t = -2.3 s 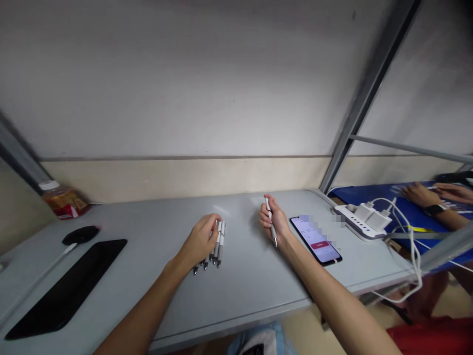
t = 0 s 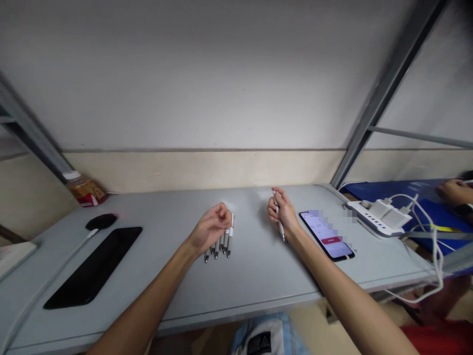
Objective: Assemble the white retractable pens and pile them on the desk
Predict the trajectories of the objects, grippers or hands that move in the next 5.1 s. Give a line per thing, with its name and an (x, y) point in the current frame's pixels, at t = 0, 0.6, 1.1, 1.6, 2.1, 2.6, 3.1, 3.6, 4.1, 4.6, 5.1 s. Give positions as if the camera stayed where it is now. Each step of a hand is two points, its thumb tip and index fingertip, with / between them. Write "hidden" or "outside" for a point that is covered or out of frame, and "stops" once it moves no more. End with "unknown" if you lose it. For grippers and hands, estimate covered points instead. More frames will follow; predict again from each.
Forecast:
white retractable pen: (279, 218) (279, 217) (278, 217) (279, 217) (280, 217) (283, 216) (281, 218) (274, 222) (278, 228) (279, 219) (279, 219)
white retractable pen: (231, 236) (231, 236) (231, 236) (231, 236) (231, 236) (231, 236) (231, 236) (233, 236) (234, 233) (235, 209) (239, 216)
left hand: (224, 226)/(219, 218) (223, 223)/(218, 217) (224, 223)/(217, 217) (224, 222)/(218, 217) (229, 219)/(221, 218) (230, 225)/(229, 223) (234, 230)/(228, 231) (236, 234)/(230, 237) (237, 234)/(231, 239) (235, 219)/(234, 222) (231, 223)/(236, 223)
right hand: (275, 193)/(274, 192) (275, 193)/(273, 192) (275, 193)/(273, 192) (275, 193)/(273, 193) (276, 191)/(275, 193) (279, 189)/(279, 191) (279, 189)/(279, 193) (264, 201)/(264, 205) (268, 211)/(267, 209) (266, 209)/(265, 202) (248, 222)/(255, 231)

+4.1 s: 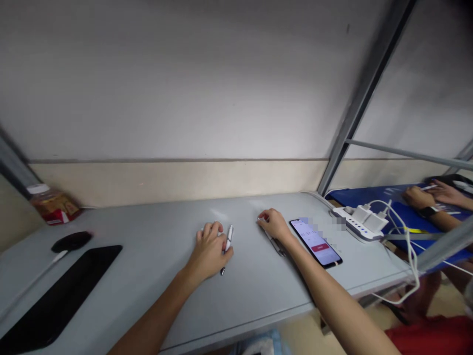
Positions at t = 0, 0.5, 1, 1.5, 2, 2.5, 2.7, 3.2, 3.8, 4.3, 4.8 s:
white retractable pen: (227, 248) (229, 222) (232, 231) (236, 230) (233, 229) (232, 230) (233, 230) (231, 233) (234, 234) (236, 232) (242, 222)
left hand: (229, 248)/(223, 253) (227, 231)/(227, 235) (223, 236)/(229, 235) (222, 236)/(222, 244) (221, 235)/(220, 244) (223, 234)/(226, 234) (223, 234)/(226, 236) (221, 235)/(222, 241) (223, 234)/(225, 240) (224, 237)/(234, 231) (218, 232)/(226, 230)
right hand: (260, 221)/(260, 219) (259, 220)/(257, 213) (240, 234)/(248, 243) (245, 221)/(255, 239) (244, 228)/(242, 231) (244, 230)/(241, 227) (244, 231)/(241, 227) (243, 233)/(238, 234) (241, 235)/(235, 233) (246, 234)/(241, 232) (255, 225)/(248, 221)

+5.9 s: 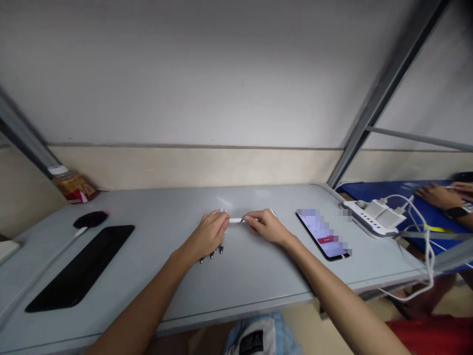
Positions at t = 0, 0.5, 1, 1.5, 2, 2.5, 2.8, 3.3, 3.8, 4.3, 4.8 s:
white retractable pen: (236, 220) (236, 218) (237, 217) (236, 219) (237, 216) (237, 217) (235, 215) (234, 220) (249, 210) (278, 209) (280, 204)
left hand: (228, 221)/(229, 229) (225, 219)/(226, 226) (226, 219)/(226, 225) (226, 219)/(227, 226) (226, 219)/(229, 222) (227, 221)/(229, 226) (224, 220)/(227, 225) (221, 220)/(222, 229) (226, 220)/(227, 215) stops
right hand: (246, 219)/(244, 228) (250, 214)/(252, 225) (250, 213)/(251, 223) (250, 214)/(247, 213) (248, 217)/(246, 218) (250, 214)/(250, 218) (249, 215)/(250, 222) (246, 216)/(252, 229) (258, 200)/(256, 204) (277, 189)/(276, 186) (280, 187)/(279, 179)

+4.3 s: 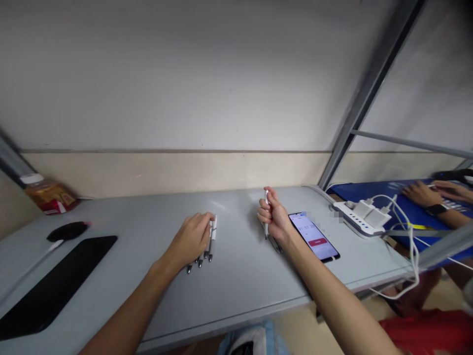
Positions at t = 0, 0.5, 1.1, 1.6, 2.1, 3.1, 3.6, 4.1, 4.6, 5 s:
white retractable pen: (267, 214) (269, 208) (266, 214) (266, 214) (267, 212) (263, 233) (270, 243) stops
white retractable pen: (212, 240) (212, 240) (212, 240) (212, 240) (212, 240) (215, 239) (232, 220) (229, 221) (221, 226) (224, 223)
left hand: (209, 226)/(214, 225) (214, 229)/(216, 225) (215, 230)/(213, 225) (214, 231)/(213, 232) (218, 234)/(213, 232) (222, 240)/(212, 248) (223, 231)/(221, 234) (218, 227)/(219, 229) (209, 229)/(213, 235) (214, 225)/(214, 234)
right hand: (268, 193)/(266, 190) (270, 191)/(269, 183) (267, 194)/(267, 190) (267, 193)/(266, 190) (267, 192)/(268, 194) (254, 219)/(253, 213) (244, 222)/(240, 201) (238, 221)/(245, 233) (236, 225)/(238, 233) (238, 224)/(236, 223)

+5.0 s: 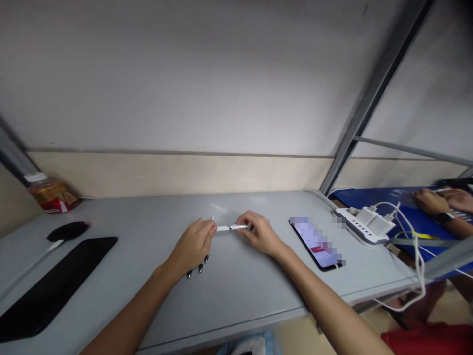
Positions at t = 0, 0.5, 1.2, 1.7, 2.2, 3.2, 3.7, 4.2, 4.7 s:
white retractable pen: (228, 228) (226, 228) (230, 230) (236, 221) (230, 230) (231, 227) stops
left hand: (215, 229)/(215, 238) (217, 231)/(217, 234) (218, 233)/(222, 237) (212, 231)/(221, 227) (219, 233)/(222, 234) stops
right hand: (239, 229)/(238, 227) (239, 228)/(237, 229) (244, 232)/(238, 231) (252, 221)/(245, 218) (241, 230)/(236, 226) (240, 236)/(241, 214) (242, 226)/(240, 219) (243, 225)/(243, 233) (242, 229)/(240, 227)

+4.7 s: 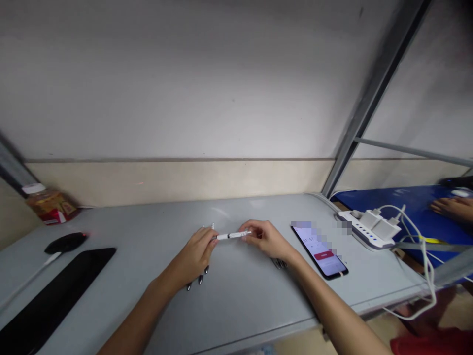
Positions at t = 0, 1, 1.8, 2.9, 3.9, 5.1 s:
white retractable pen: (228, 236) (231, 233) (265, 231) (263, 240) (265, 251) hidden
white retractable pen: (207, 269) (207, 269) (207, 269) (207, 269) (218, 250) (230, 239)
left hand: (218, 240)/(222, 243) (217, 239)/(220, 241) (212, 241)/(206, 247) (220, 244)/(213, 247) (224, 253)/(225, 259) (219, 239)/(225, 239)
right hand: (242, 238)/(241, 235) (241, 230)/(240, 236) (263, 209)/(260, 202) (256, 220)/(256, 219) (251, 229)/(254, 216) (238, 238)/(237, 239)

